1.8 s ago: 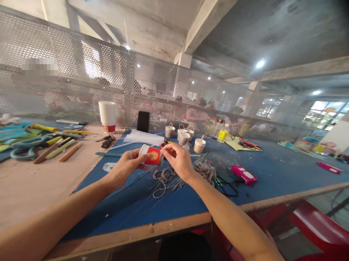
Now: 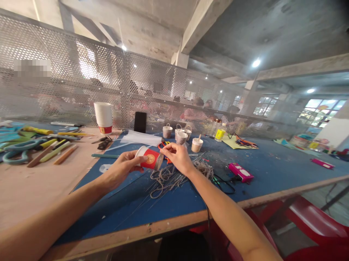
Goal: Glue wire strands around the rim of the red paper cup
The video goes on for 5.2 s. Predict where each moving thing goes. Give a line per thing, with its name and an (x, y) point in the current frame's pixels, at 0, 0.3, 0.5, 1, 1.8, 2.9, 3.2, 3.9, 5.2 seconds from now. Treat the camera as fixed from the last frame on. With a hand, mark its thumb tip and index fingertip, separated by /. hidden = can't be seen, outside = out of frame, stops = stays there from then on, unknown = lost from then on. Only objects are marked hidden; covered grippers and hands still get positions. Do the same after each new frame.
red and white paper cup: (149, 159) (149, 158) (149, 157) (149, 158) (149, 157) (144, 154) (144, 153) (132, 144) (137, 149)
blue hot glue gun: (170, 162) (170, 162) (170, 162) (170, 162) (170, 162) (170, 162) (170, 162) (170, 162) (161, 139)
left hand: (151, 158)/(151, 161) (149, 158)/(150, 159) (149, 156)/(149, 158) (150, 156)/(149, 159) (150, 156)/(149, 158) (146, 152)/(148, 154) (147, 152)/(147, 153) (137, 144)/(136, 146) (140, 146)/(143, 147)
right hand: (161, 150)/(162, 153) (162, 149)/(164, 152) (164, 147)/(165, 150) (165, 146)/(166, 149) (163, 148)/(162, 152) (161, 154)/(160, 146) (163, 152)/(162, 152) (179, 151)/(181, 154) (167, 151)/(167, 147)

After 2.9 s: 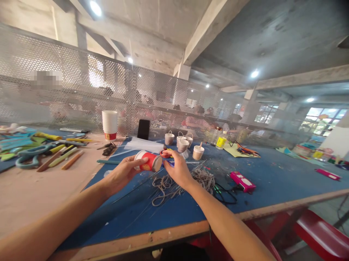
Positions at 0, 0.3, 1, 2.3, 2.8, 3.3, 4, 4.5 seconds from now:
red and white paper cup: (148, 161) (148, 160) (137, 150) (141, 155) (143, 157) (141, 156) stops
blue hot glue gun: (170, 165) (170, 165) (170, 165) (165, 146) (175, 150) (167, 159) stops
left hand: (150, 159)/(152, 160) (151, 159)/(151, 160) (142, 151)/(141, 152) (144, 153)/(147, 154) (145, 154)/(147, 153) (143, 152)/(145, 153) stops
right hand: (163, 161)/(163, 153) (166, 159)/(164, 158) (181, 158)/(183, 162) (170, 158)/(170, 154) (169, 157)/(169, 160) (163, 166)/(164, 166) stops

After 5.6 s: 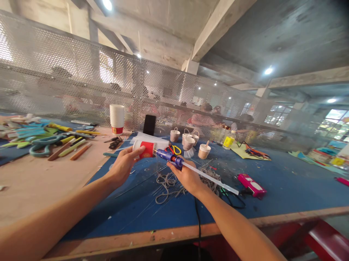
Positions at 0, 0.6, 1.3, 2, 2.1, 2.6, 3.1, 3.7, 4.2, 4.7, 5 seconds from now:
blue hot glue gun: (171, 157) (169, 158) (170, 159) (169, 159) (169, 159) (168, 159) (172, 155) (183, 159) (181, 159) (179, 168) (174, 167)
right hand: (168, 164)/(170, 163) (169, 164)/(172, 165) (169, 164)/(171, 165) (169, 165)/(172, 168) (169, 165)/(172, 168) (169, 166)/(173, 169) (170, 161)/(171, 166) (179, 159)/(181, 163) (180, 156)/(182, 163) (176, 166)/(184, 170) (179, 158)/(183, 159)

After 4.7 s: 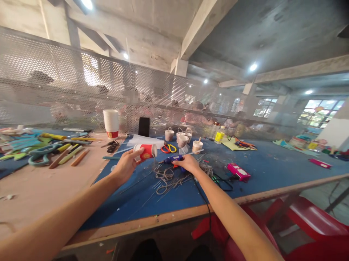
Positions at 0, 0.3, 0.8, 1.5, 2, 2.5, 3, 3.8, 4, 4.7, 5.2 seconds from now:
red and white paper cup: (145, 152) (146, 151) (145, 151) (150, 154) stops
left hand: (146, 148)/(147, 149) (145, 148)/(146, 149) (147, 147)/(148, 149) (153, 152)/(154, 156) stops
right hand: (172, 162)/(180, 165) (175, 154)/(178, 155) (155, 152)/(157, 156) (159, 150)/(160, 151) (160, 148)/(161, 151) (160, 149)/(162, 151) (161, 148)/(162, 151) stops

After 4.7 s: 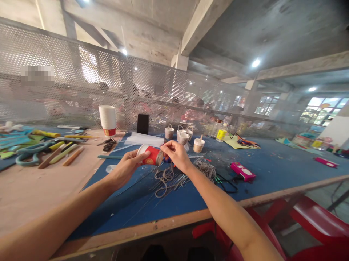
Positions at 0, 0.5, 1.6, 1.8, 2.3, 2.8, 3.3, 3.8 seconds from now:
red and white paper cup: (151, 155) (151, 155) (143, 166) stops
left hand: (152, 153)/(154, 155) (152, 153)/(154, 155) (140, 146)/(135, 148) (145, 131)/(136, 129) (150, 127)/(136, 123) (149, 125)/(133, 123) stops
right hand: (161, 147)/(163, 150) (161, 146)/(164, 150) (171, 144)/(168, 145) (176, 145)/(173, 146) stops

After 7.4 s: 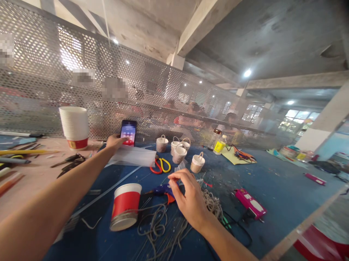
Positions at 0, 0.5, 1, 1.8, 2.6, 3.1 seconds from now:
right hand: (173, 181)/(169, 180) (173, 182)/(170, 180) (174, 180)/(171, 178) (171, 180)/(168, 179) (167, 185)/(163, 186) (167, 185)/(164, 186)

